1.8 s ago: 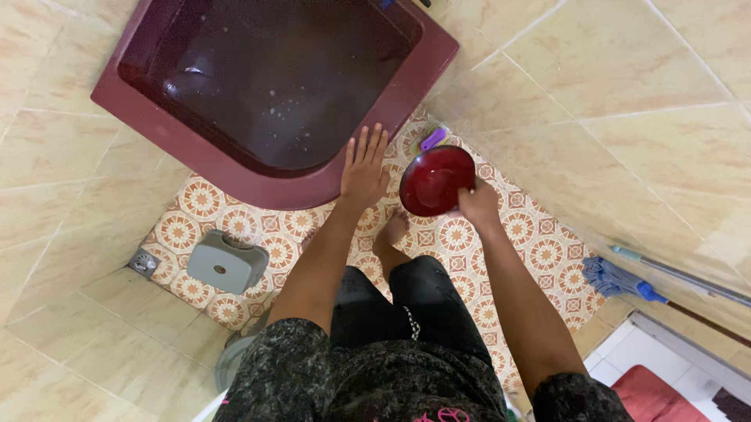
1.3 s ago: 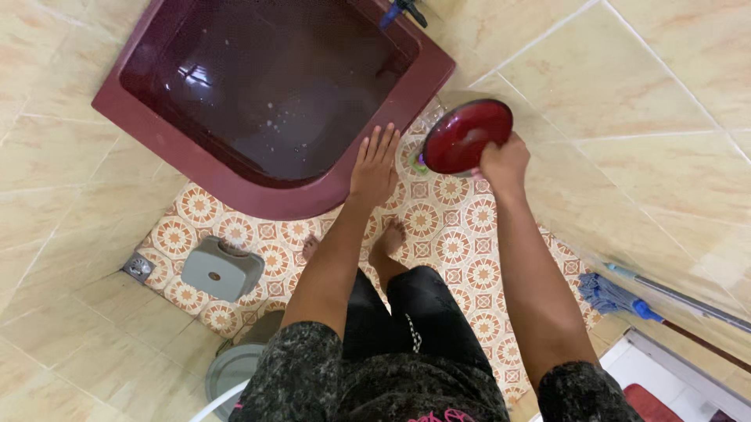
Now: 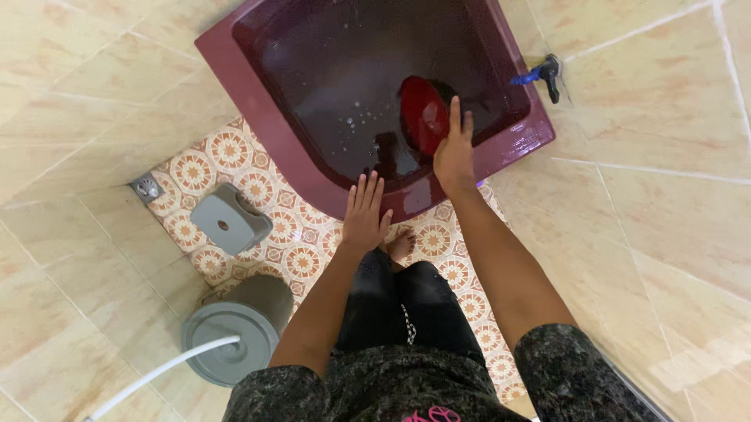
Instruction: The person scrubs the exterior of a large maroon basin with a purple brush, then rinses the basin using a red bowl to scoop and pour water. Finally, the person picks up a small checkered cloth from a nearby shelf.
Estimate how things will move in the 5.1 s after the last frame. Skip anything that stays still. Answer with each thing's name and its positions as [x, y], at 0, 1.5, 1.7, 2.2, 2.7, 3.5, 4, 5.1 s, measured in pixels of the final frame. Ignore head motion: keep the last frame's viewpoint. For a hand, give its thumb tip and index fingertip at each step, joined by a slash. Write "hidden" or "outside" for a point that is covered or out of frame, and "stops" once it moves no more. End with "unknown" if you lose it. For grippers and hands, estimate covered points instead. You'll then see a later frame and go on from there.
red plastic bowl: [426, 115] [396, 212] [393, 207] [380, 142] [365, 145] [359, 132] stops
left hand: [390, 209]/[379, 178] [356, 232]/[354, 211] [353, 229]/[356, 204] [349, 205]/[329, 172] [334, 207]/[322, 176] [326, 274]/[320, 241] [359, 334]/[360, 301] outside
right hand: [450, 140]/[459, 98] [429, 227]/[433, 207] [425, 223]/[431, 203] [405, 168]/[413, 154] [391, 161]/[409, 139] [354, 269]/[362, 239] [381, 343]/[405, 321] outside

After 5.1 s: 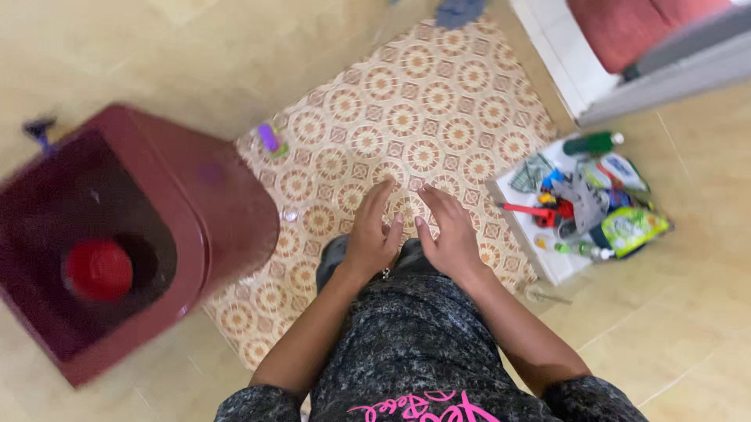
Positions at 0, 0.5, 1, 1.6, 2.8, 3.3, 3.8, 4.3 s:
green and white checkered cloth: [529, 175] [529, 175] [529, 175] [529, 175] [529, 175] [531, 171] [548, 166] [582, 174]
left hand: [398, 216]/[389, 181] [433, 235]/[445, 201] [464, 238]/[483, 211] [559, 212]/[577, 190] [525, 175]/[536, 164] [515, 183]/[526, 171] [530, 176]/[541, 169] [565, 175]/[575, 166]
right hand: [421, 220]/[422, 190] [447, 246]/[462, 222] [488, 264]/[510, 250] [581, 235]/[606, 225] [531, 190]/[540, 185] [522, 191]/[527, 186] [539, 184]/[545, 181] [580, 195]/[585, 190]

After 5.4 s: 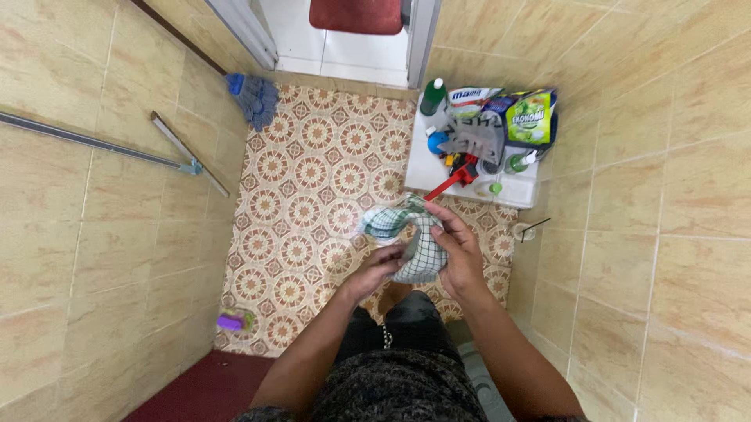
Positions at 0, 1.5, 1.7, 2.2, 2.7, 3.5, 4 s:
green and white checkered cloth: [408, 234] [226, 377] [207, 404] outside outside outside outside
left hand: [403, 266]/[407, 244] [189, 408]/[175, 402] outside outside outside outside outside
right hand: [432, 232]/[431, 207] [251, 379]/[239, 351] [236, 391]/[217, 372] outside outside outside outside

